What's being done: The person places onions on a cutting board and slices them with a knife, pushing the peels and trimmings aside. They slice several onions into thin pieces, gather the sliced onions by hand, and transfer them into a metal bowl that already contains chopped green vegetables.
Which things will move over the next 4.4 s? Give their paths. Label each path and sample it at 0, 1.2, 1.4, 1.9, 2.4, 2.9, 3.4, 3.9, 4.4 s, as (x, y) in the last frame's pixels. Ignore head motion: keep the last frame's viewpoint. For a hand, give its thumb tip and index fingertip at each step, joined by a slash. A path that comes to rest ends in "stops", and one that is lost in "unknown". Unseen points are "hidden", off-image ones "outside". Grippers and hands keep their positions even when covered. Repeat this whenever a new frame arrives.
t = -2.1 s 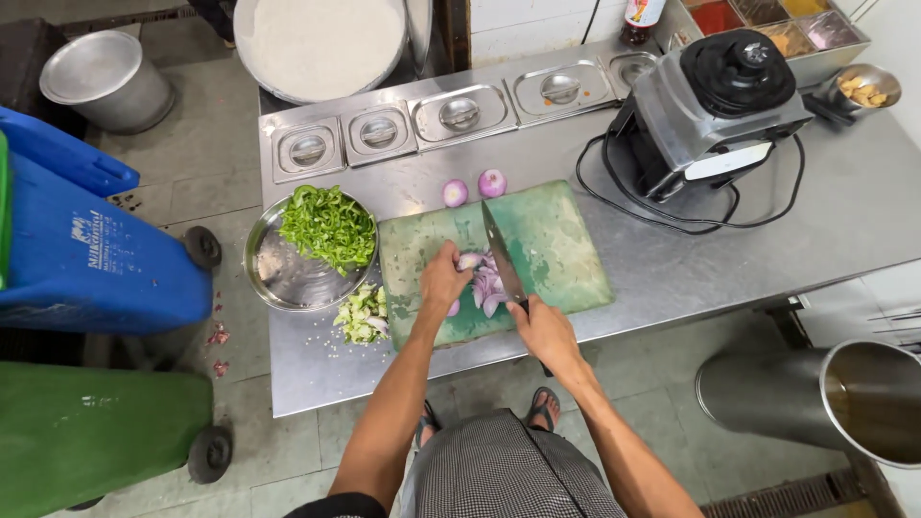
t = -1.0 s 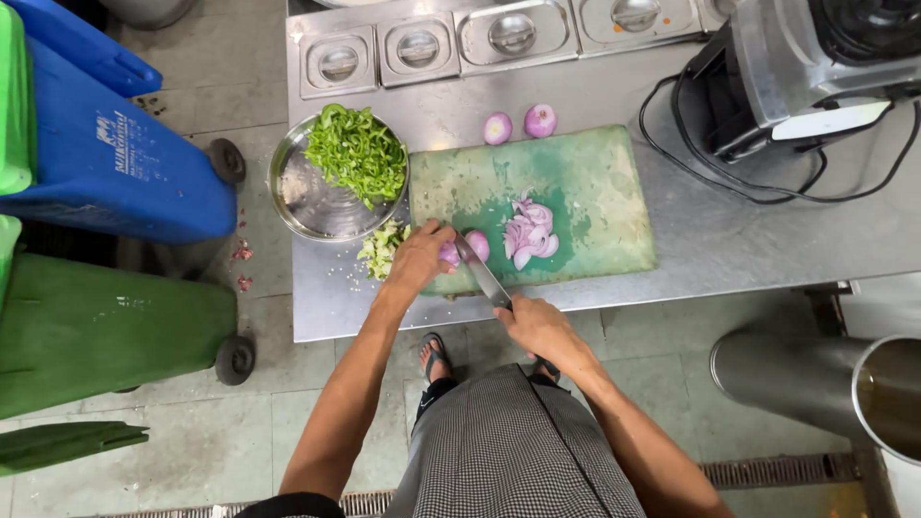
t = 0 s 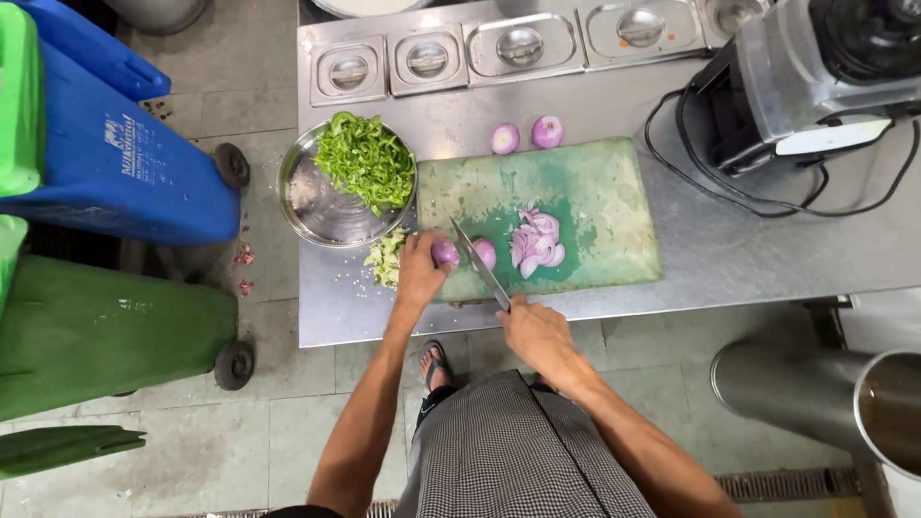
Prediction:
black-handled chef's knife: (485, 272) (461, 260) (508, 261) (521, 279) (539, 265) (536, 263) (518, 251) (533, 249) (510, 247)
peeled red onion half: (484, 255) (484, 255) (484, 255) (491, 254) (504, 251) stops
left hand: (449, 263)/(440, 235) (383, 252)/(390, 247) (401, 253)/(396, 238) (488, 264)/(496, 240) (502, 251)/(509, 233) (501, 250)/(510, 233) (503, 248)/(510, 232) (500, 250)/(506, 233) (497, 248)/(503, 230)
right hand: (500, 313)/(519, 313) (458, 277)/(467, 290) (502, 283)/(510, 297) (532, 313)/(549, 314) (542, 287)/(559, 296) (531, 282)/(547, 293) (522, 277)/(540, 284) (527, 271)/(547, 281) (517, 273)/(536, 281)

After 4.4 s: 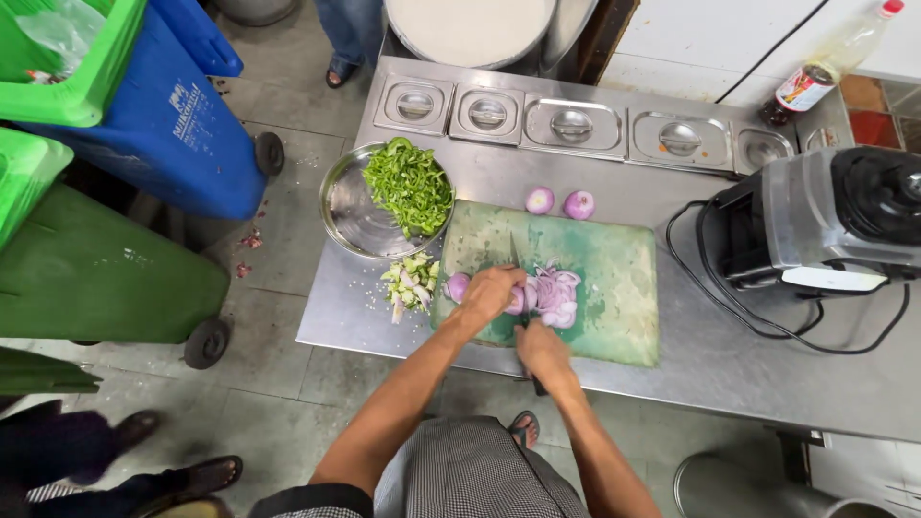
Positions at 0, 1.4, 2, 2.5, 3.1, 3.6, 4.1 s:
black-handled chef's knife: (521, 299) (517, 301) (543, 308) (535, 317) (524, 304) (530, 310) (523, 306)
right hand: (523, 325)/(537, 338) (514, 324)/(526, 338) (544, 339)/(558, 346) (535, 339)/(549, 345) (524, 327)/(539, 330) stops

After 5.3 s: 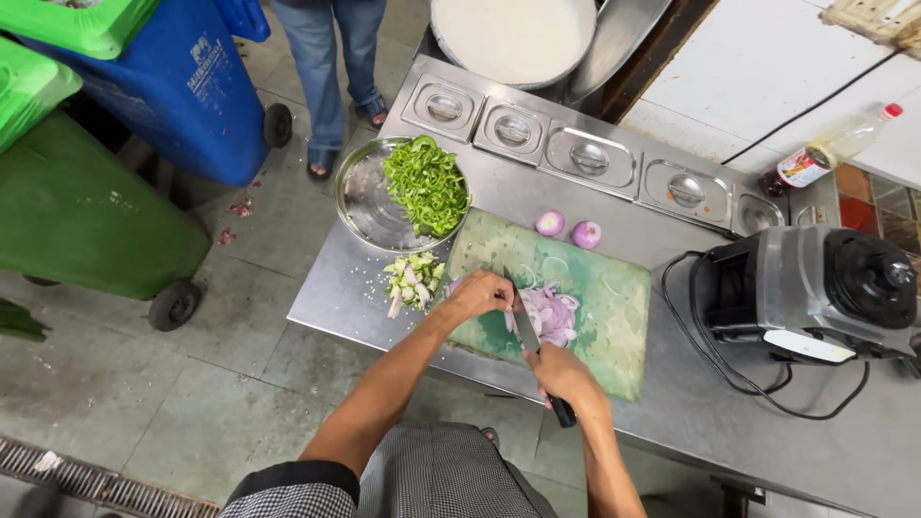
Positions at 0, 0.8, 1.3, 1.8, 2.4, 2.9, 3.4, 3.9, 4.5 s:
black-handled chef's knife: (527, 331) (517, 326) (524, 316) (526, 315) (521, 319) stops
peeled red onion half: (456, 286) (456, 286) (477, 296) (497, 306) (498, 312) (500, 311) (503, 312) (499, 309) (497, 305)
left hand: (506, 308)/(507, 302) (497, 309)/(506, 306) (480, 292)/(496, 286) (495, 308)/(503, 300) (496, 303)/(507, 302) (498, 310)/(506, 302) (498, 308)/(505, 297) stops
right hand: (522, 349)/(538, 369) (509, 348)/(520, 362) (514, 341)/(522, 357) (524, 342)/(536, 351) (512, 335)/(522, 355) (509, 332)/(522, 346) (507, 331)/(518, 346) (508, 326)/(519, 345) (506, 333)/(519, 352)

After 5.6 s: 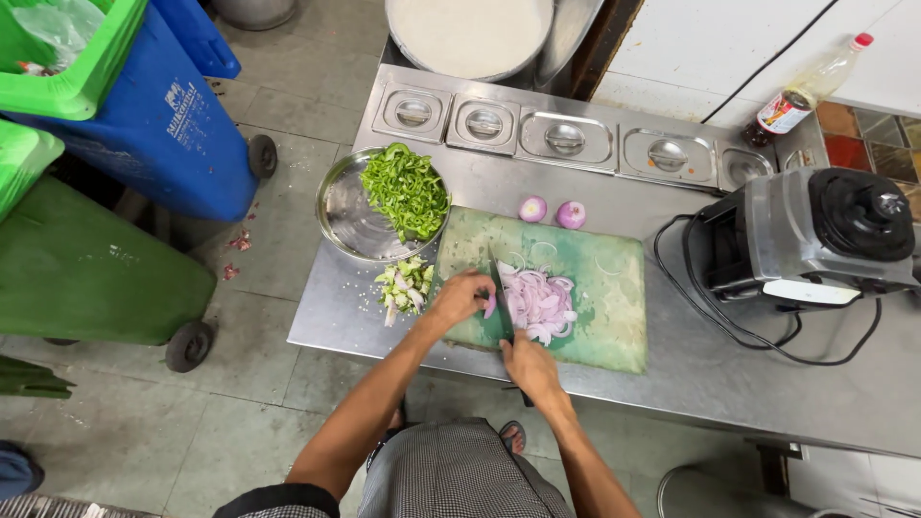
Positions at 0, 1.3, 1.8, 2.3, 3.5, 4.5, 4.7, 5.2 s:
black-handled chef's knife: (502, 307) (506, 310) (495, 308) (500, 307) (650, 321) (551, 314) (479, 355) (488, 359)
whole peeled red onion: (532, 210) (532, 210) (532, 210) (532, 210) (532, 210) (421, 235) (394, 293) (417, 323)
left hand: (486, 306)/(490, 293) (488, 304)/(490, 296) (489, 302)/(490, 294) (483, 302)/(486, 299) (529, 251)/(539, 228) (431, 245)/(419, 220) (403, 302)/(388, 278) (426, 331)/(417, 304)
right hand: (505, 341)/(519, 341) (501, 327)/(517, 339) (497, 335)/(511, 342) (500, 328)/(516, 336) (647, 357)/(661, 353) (570, 355)/(575, 345) (500, 390)/(504, 387) (520, 402)/(524, 394)

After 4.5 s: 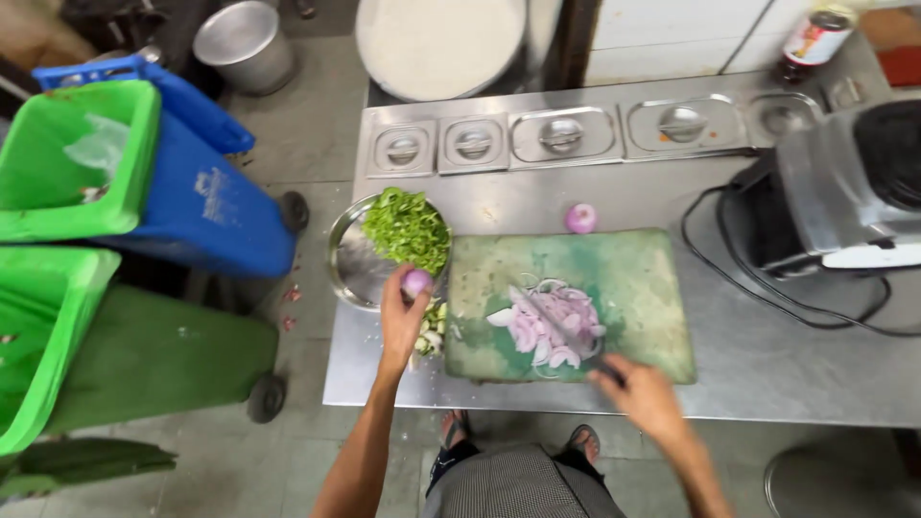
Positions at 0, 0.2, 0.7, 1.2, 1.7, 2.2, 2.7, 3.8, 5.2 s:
black-handled chef's knife: (566, 335) (503, 386) (513, 390) (527, 335) (504, 350) (510, 344) (520, 357) (502, 341) (569, 346)
whole peeled red onion: (416, 283) (401, 344) (428, 369) (486, 331) (484, 335) (489, 335) (493, 337) (478, 341) (478, 341)
left hand: (429, 290)/(413, 267) (412, 351)/(395, 329) (438, 377)/(426, 350) (499, 353)/(481, 316) (489, 354)/(479, 324) (496, 351)/(489, 323) (495, 353)/(496, 327) (464, 318)/(472, 310) (427, 316)/(424, 311)
right hand: (590, 378)/(597, 364) (528, 421)/(534, 415) (551, 431)/(556, 420) (543, 389)/(559, 384) (518, 387)/(537, 389) (511, 369)/(528, 375) (527, 381)/(546, 403) (508, 371)/(516, 388) (565, 381)/(568, 400)

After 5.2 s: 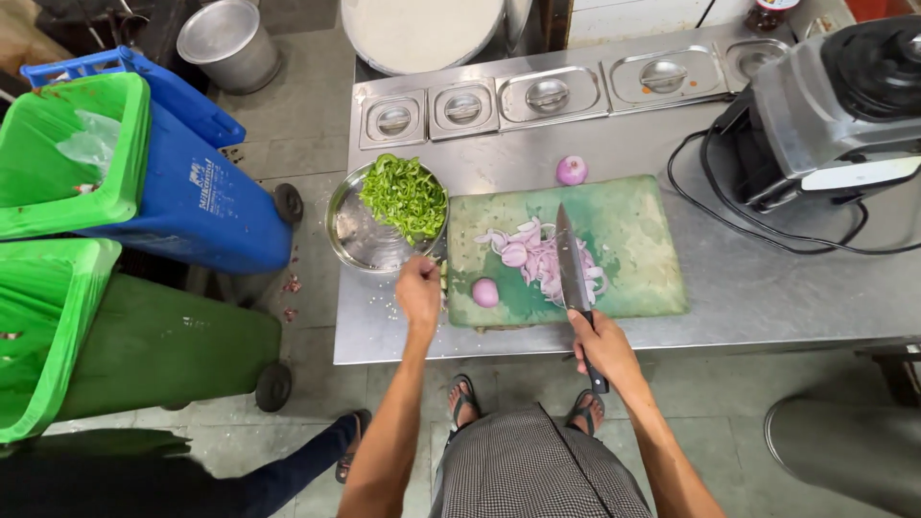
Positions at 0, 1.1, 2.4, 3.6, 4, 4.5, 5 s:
black-handled chef's knife: (573, 281) (516, 290) (512, 288) (507, 287) (504, 283) (516, 284) (508, 286)
left hand: (435, 269)/(431, 265) (498, 292)/(501, 275) (495, 297)/(496, 279) (494, 295)/(492, 279) (492, 295)/(491, 280) (491, 297)/(492, 280) (487, 288)/(486, 277)
right hand: (571, 312)/(576, 332) (524, 316)/(543, 322) (518, 314)/(538, 321) (516, 311)/(533, 307) (511, 309)/(532, 313) (526, 310)/(545, 310) (525, 320)/(542, 318)

